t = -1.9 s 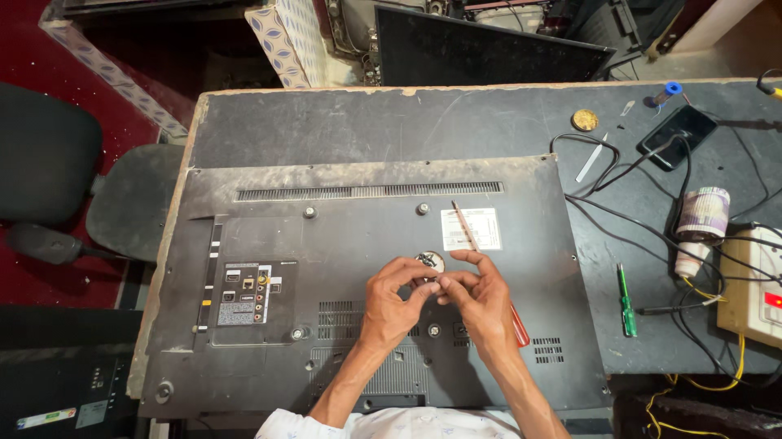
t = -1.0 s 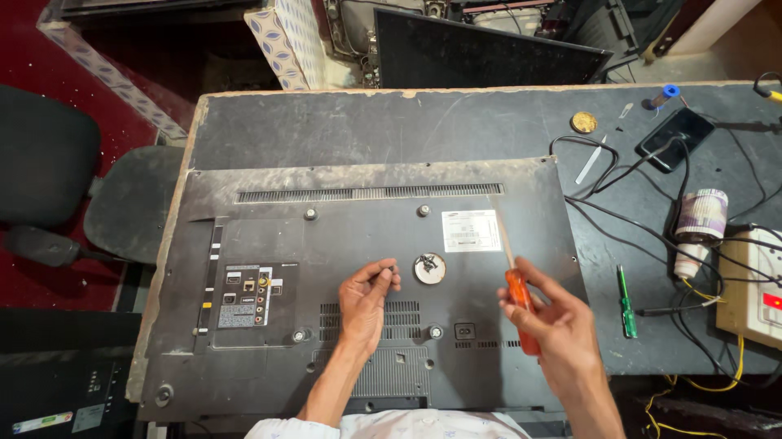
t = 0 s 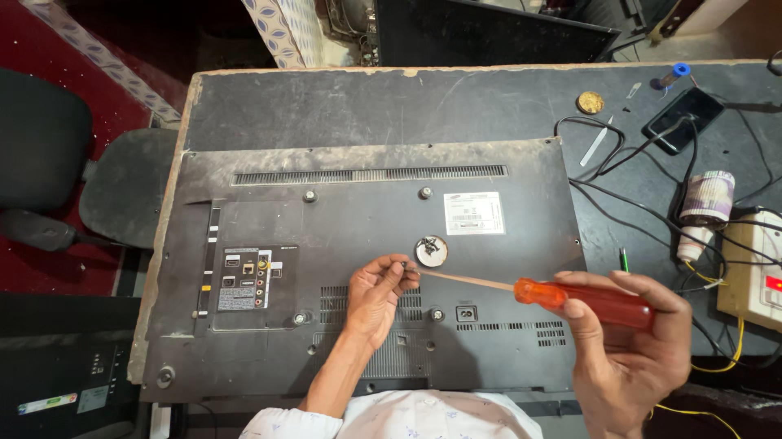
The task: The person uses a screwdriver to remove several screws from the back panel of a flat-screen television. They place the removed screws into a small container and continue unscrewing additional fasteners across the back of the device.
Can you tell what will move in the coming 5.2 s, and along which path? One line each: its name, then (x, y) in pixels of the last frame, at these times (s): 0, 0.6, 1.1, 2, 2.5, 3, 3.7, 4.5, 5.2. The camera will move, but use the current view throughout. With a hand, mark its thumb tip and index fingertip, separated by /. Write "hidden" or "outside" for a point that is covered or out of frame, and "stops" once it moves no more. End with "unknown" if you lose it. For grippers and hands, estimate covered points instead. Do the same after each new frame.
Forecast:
red-handled screwdriver: (529, 290) (526, 294) (543, 283) (547, 291) (577, 289) (693, 176) (652, 107) (613, 79) (601, 67)
small black screw: (404, 267) (409, 269) (413, 275) (429, 270) (453, 256) (573, 157) (558, 130) stops
left hand: (398, 265)/(406, 259) (401, 271)/(409, 265) (410, 280)/(414, 268) (424, 272)/(433, 264) (431, 277)/(422, 244) (425, 274)/(408, 239) (421, 273)/(405, 239) stops
right hand: (576, 296)/(614, 279) (570, 301)/(608, 283) (602, 278)/(629, 259) (608, 289)/(612, 277) (643, 290)/(649, 279) (758, 169)/outside (685, 84)/(729, 65) (629, 65)/(655, 2) (593, 60)/outside

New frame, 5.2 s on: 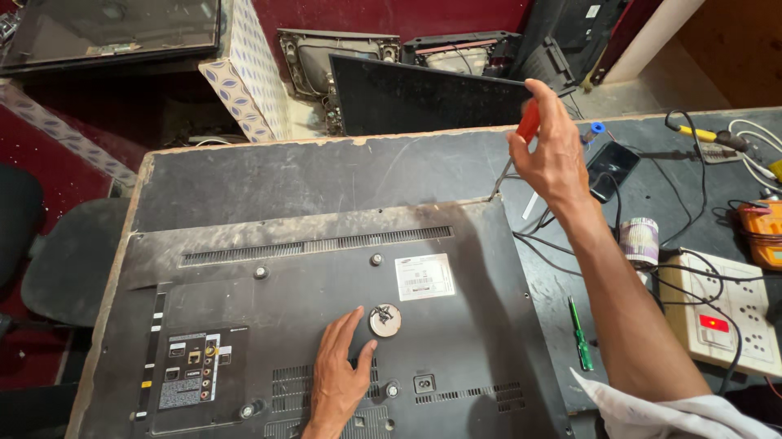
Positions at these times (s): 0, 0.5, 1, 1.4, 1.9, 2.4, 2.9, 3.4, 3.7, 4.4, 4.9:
red-handled screwdriver: (519, 144) (511, 141) (525, 135) (525, 137) (525, 143) (525, 143) (539, 143) (544, 155) (531, 154) (528, 157) (524, 158)
right hand: (513, 136)/(530, 81) (500, 133)/(514, 85) (522, 132)/(541, 76) (527, 137)/(549, 81) (515, 138)/(545, 84) (514, 139)/(543, 86) (528, 135)/(555, 101) (538, 141)/(566, 108) (524, 139)/(553, 97) (529, 139)/(555, 100) (527, 143)/(543, 106)

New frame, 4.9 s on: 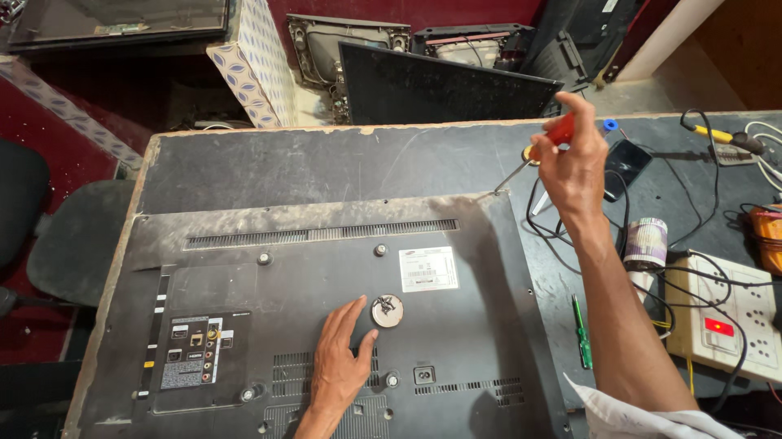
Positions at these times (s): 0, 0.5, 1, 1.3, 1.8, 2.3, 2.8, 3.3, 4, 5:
left hand: (374, 332)/(360, 297) (373, 332)/(360, 296) (372, 331)/(359, 296) (372, 331)/(359, 295) (374, 332)/(360, 296) (374, 332)/(362, 295) (375, 332)/(362, 296) (375, 332)/(363, 296) (376, 330)/(363, 295) (394, 312)/(401, 306)
right hand: (540, 135)/(559, 97) (546, 134)/(558, 96) (548, 135)/(562, 97) (546, 134)/(560, 92) (528, 129)/(559, 81) (536, 130)/(563, 81) (535, 131)/(562, 83) (527, 129)/(560, 83) stops

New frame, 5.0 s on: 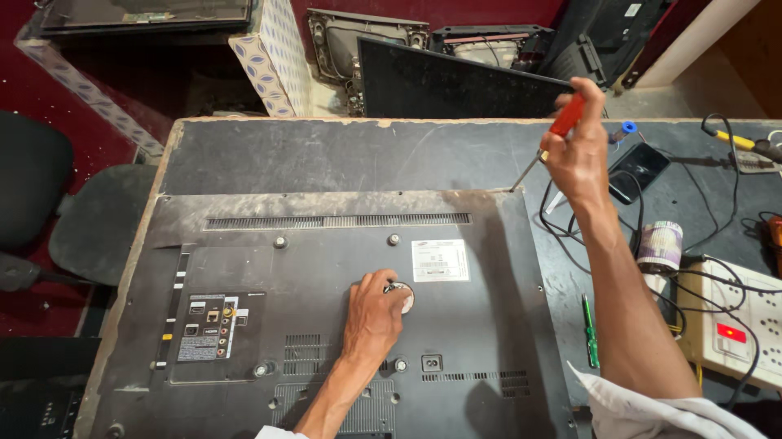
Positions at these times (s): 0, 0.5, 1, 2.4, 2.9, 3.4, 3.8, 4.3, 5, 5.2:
red-handled screwdriver: (550, 140) (552, 151) (500, 233) (114, 240) (82, 151) (84, 144) (84, 148) (68, 149) (74, 144) (56, 142)
small black screw: hidden hidden (343, 289) (193, 265) (52, 191) (75, 190) (78, 190) (69, 188) (80, 191) (65, 190)
left hand: (402, 299)/(409, 294) (396, 292)/(400, 287) (342, 294)/(344, 286) (187, 271)/(194, 261) (184, 215)/(143, 187) (190, 207)/(168, 182) (189, 206)/(170, 185) (193, 205)/(173, 186) stops
right hand: (555, 133)/(576, 82) (558, 145)/(578, 102) (522, 226)/(597, 206) (131, 237)/(134, 184) (93, 146)/(67, 88) (94, 141)/(59, 89) (90, 144)/(55, 93) (71, 152)/(30, 94) (72, 139)/(30, 89) (57, 132)/(1, 85)

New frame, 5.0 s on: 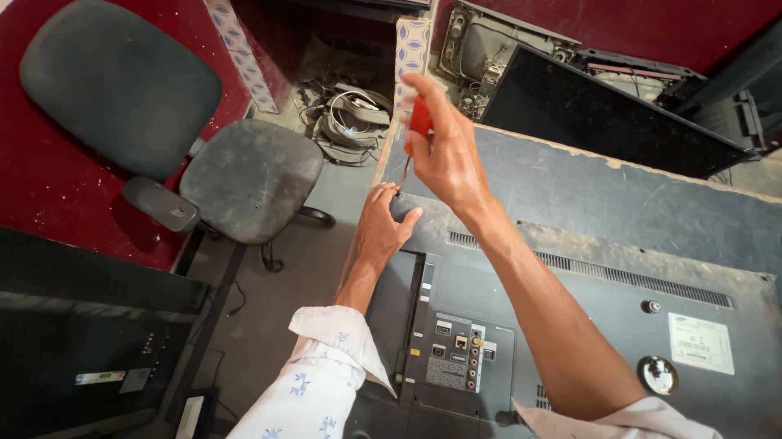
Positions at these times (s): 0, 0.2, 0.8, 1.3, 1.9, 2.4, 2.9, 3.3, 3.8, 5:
red-handled screwdriver: (413, 144) (411, 141) (411, 140) (410, 141) (409, 141) (411, 141) (410, 145) (409, 141) (398, 139) outside
small black screw: (398, 195) (399, 194) (399, 192) (399, 194) (398, 192) (398, 192) (397, 195) (398, 193) (397, 190) (378, 192)
left hand: (417, 211)/(396, 187) (417, 210)/(395, 186) (419, 209)/(397, 185) (418, 209)/(396, 185) (418, 209)/(395, 185) (417, 208)/(396, 185) (417, 209)/(395, 185) (417, 209)/(395, 186) (416, 208)/(393, 184) (620, 360)/(640, 353)
right hand: (405, 135)/(408, 76) (402, 127)/(406, 70) (401, 131)/(408, 72) (400, 134)/(408, 75) (398, 138)/(402, 77) (403, 137)/(407, 75) (398, 137)/(410, 77) (398, 135)/(404, 78) (391, 138)/(386, 91) outside

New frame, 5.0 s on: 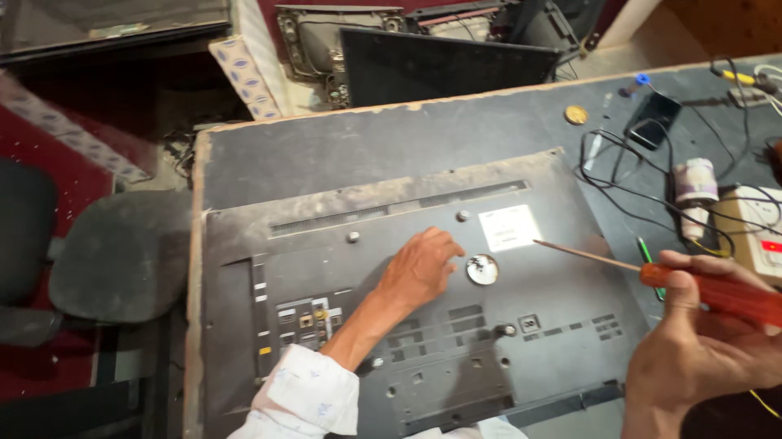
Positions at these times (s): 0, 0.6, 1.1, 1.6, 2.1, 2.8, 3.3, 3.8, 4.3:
red-handled screwdriver: (654, 274) (665, 278) (654, 294) (654, 299) (550, 282) (508, 276) (466, 249) (371, 160) (330, 143)
small black screw: hidden hidden hidden (458, 242) (409, 249) (401, 256) (385, 248) (317, 200) (311, 192)
left hand: (447, 266)/(457, 253) (477, 263)/(477, 269) (485, 280)/(484, 278) (453, 239)/(456, 237) (402, 250)/(408, 247) (393, 253)/(399, 251) (375, 247)/(381, 242) (334, 210)/(308, 181) (343, 212)/(324, 174)
right hand: (674, 281)/(736, 276) (677, 278)/outside (667, 300)/(771, 303) (667, 310)/(781, 314) (574, 285)/(664, 281) (524, 268)/(607, 263) (471, 247)/(555, 209) (368, 157)/(397, 97) (328, 139)/(324, 80)

